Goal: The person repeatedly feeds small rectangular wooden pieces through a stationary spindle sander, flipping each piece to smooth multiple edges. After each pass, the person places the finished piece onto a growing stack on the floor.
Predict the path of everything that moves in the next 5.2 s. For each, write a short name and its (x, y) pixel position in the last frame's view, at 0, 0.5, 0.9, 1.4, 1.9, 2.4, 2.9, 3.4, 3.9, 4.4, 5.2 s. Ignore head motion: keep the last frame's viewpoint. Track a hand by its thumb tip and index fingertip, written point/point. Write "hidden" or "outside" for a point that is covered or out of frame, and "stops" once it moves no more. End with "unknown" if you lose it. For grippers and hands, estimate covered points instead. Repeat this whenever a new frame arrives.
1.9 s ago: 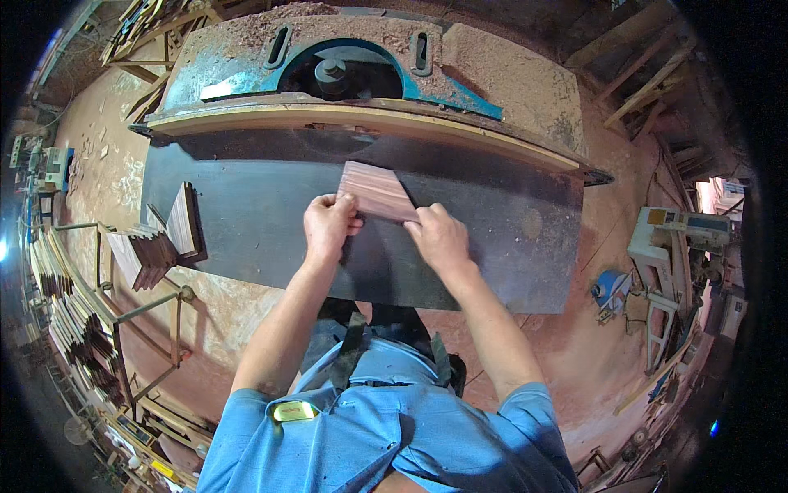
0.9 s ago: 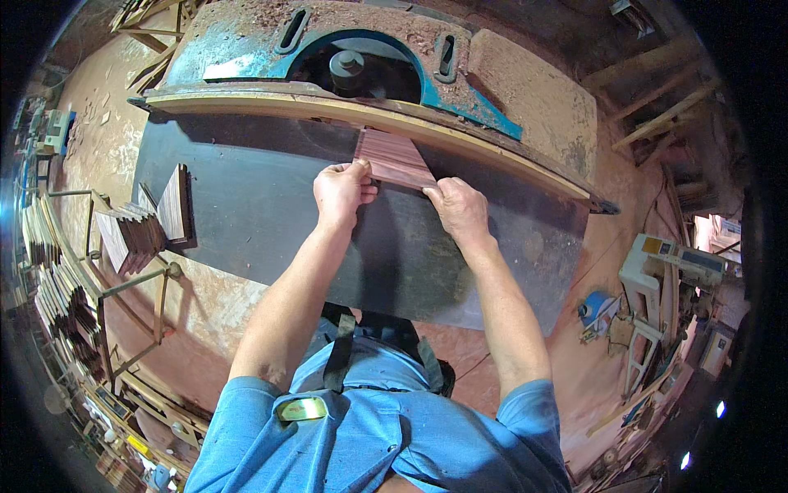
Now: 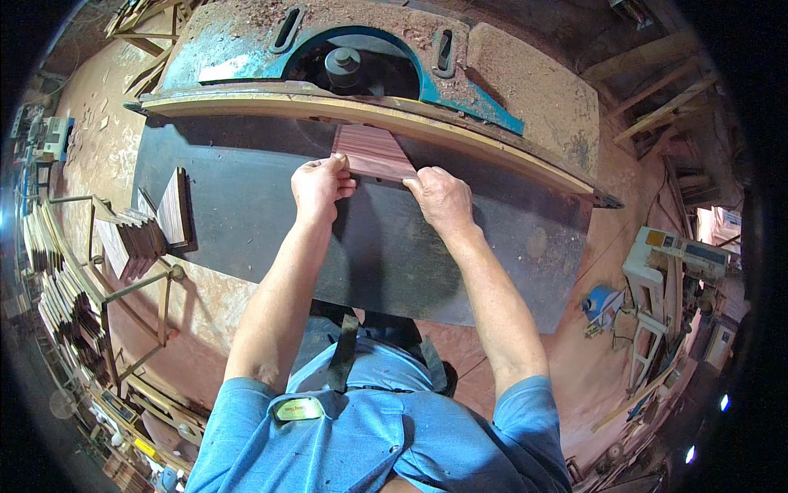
trapezoid reddish-brown wooden piece: (371, 152) (367, 152) (363, 151) (349, 150) (337, 147) (338, 147) (340, 149) (331, 146) (282, 185) (286, 213) (313, 232)
left hand: (342, 155)/(342, 164) (337, 153)/(338, 161) (334, 153)/(334, 161) (320, 151)/(320, 158) (307, 148)/(308, 156) (309, 148)/(311, 157) (312, 151)/(312, 160) (303, 147)/(305, 156) (251, 195)/(253, 200) (258, 227)/(258, 225) (272, 236)/(281, 234)
right hand: (407, 183)/(424, 184) (402, 184)/(420, 184) (399, 183)/(415, 184) (385, 180)/(401, 181) (372, 178)/(389, 179) (374, 177)/(392, 179) (377, 178)/(395, 179) (367, 175)/(385, 177) (325, 219)/(340, 212) (336, 245)/(345, 223) (352, 262)/(354, 242)

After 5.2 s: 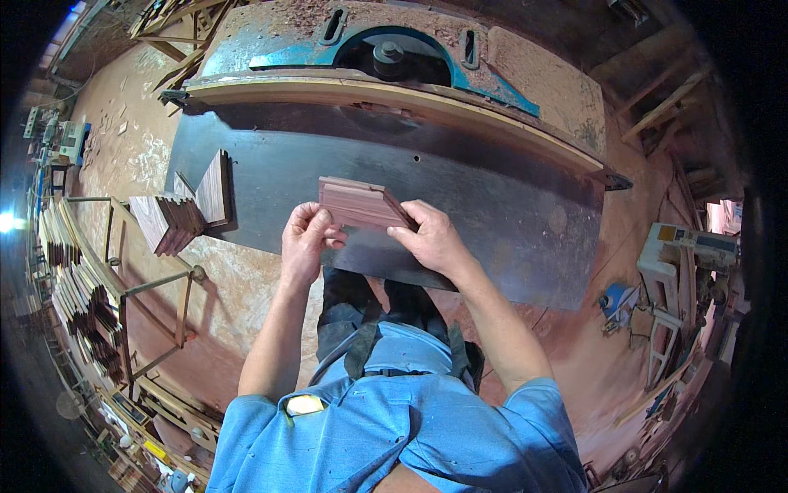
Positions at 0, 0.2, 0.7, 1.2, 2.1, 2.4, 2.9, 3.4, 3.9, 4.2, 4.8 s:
trapezoid reddish-brown wooden piece: (358, 205) (371, 208) (405, 189) (430, 171) (444, 143) (433, 141) (417, 136) (406, 134) (393, 132) (385, 130) (373, 129)
left hand: (318, 208)/(326, 209) (318, 201)/(335, 189) (375, 201)/(377, 179) (401, 176)/(392, 168) (419, 149)/(417, 157) (406, 147)/(405, 155) (387, 143)/(387, 151) (376, 141)/(377, 149) (362, 139)/(363, 146) (354, 137)/(356, 146) (341, 135)/(343, 143)
right hand: (395, 232)/(397, 214) (421, 219)/(410, 202) (440, 204)/(435, 216) (451, 180)/(445, 197) (458, 154)/(453, 175) (447, 153)/(442, 172) (430, 147)/(425, 168) (419, 144)/(415, 166) (404, 141)/(401, 162) (396, 140)/(393, 161) (384, 137)/(381, 160)

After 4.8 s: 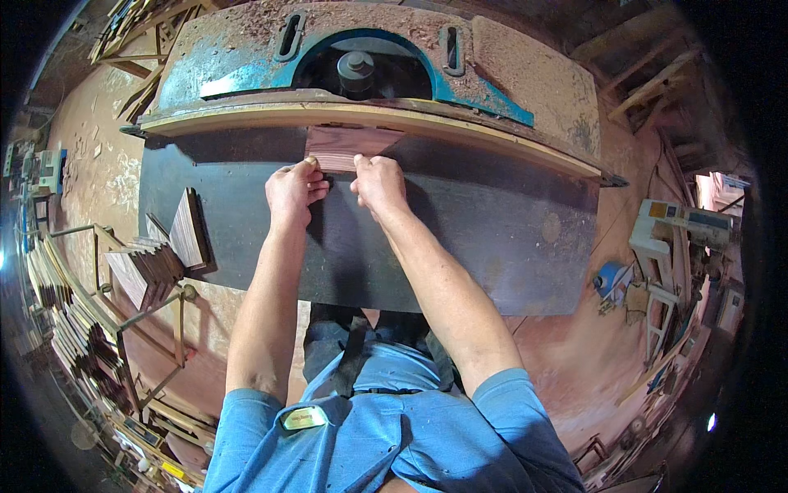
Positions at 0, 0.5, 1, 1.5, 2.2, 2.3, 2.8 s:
trapezoid reddish-brown wooden piece: (346, 148) (331, 148) (311, 146) (264, 183) (198, 357) (193, 367) (172, 410)
left hand: (312, 158)/(315, 166) (295, 158)/(299, 165) (275, 157)/(280, 163) (234, 211)/(235, 214) (209, 388)/(211, 385) (207, 396)/(210, 393) (192, 419)/(164, 422)
right hand: (359, 156)/(358, 182) (341, 155)/(341, 183) (319, 154)/(319, 179) (283, 193)/(284, 205) (207, 351)/(205, 347) (200, 362)/(198, 358) (172, 402)/(172, 399)

